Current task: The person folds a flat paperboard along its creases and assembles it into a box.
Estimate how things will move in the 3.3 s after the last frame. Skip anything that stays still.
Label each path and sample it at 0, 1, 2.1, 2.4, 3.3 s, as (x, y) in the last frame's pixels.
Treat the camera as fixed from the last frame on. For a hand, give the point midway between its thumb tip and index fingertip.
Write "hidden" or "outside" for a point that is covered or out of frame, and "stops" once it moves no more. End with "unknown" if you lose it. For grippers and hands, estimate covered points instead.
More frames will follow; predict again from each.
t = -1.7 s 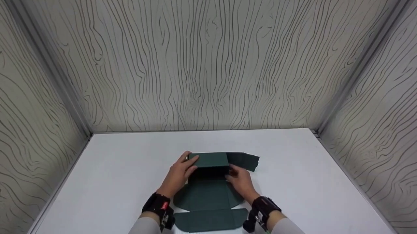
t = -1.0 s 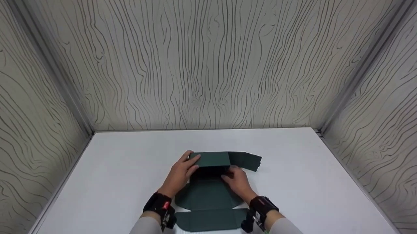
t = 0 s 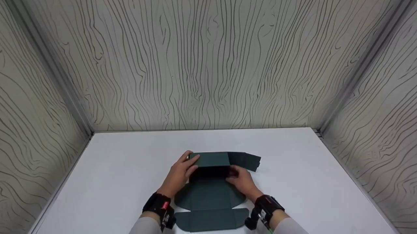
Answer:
right hand: (232, 178) (253, 163) (243, 171) (242, 170) (239, 172)

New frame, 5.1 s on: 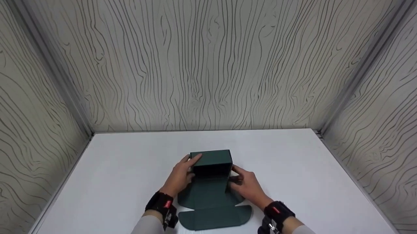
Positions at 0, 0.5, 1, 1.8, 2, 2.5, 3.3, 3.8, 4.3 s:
right hand: (233, 179) (230, 177) (228, 174) (230, 171) (230, 171) (231, 171) (232, 171) stops

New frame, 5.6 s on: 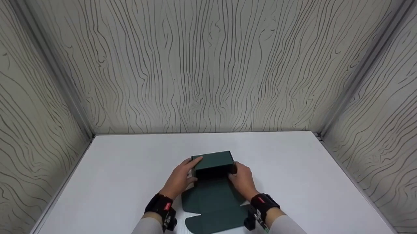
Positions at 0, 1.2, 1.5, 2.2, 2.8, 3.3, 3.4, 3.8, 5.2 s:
dark green paperboard box: (214, 184) (207, 159) (208, 157) (211, 159) (210, 162) (211, 166) stops
left hand: (204, 173) (193, 169) (198, 173) (199, 179) (197, 183) (199, 185) (200, 186) (201, 186) (188, 161)
right hand: (234, 176) (241, 155) (239, 150) (238, 145) (239, 143) (240, 142) (240, 141) (243, 148) (244, 153)

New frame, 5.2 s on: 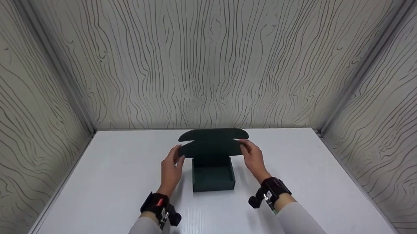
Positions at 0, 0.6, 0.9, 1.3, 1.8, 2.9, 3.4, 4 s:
left hand: (189, 156) (191, 157) (194, 160) (197, 159) (200, 160) (201, 161) (198, 161) (201, 164)
right hand: (244, 149) (244, 151) (243, 151) (241, 153) (237, 155) (238, 157) (238, 157) (236, 162)

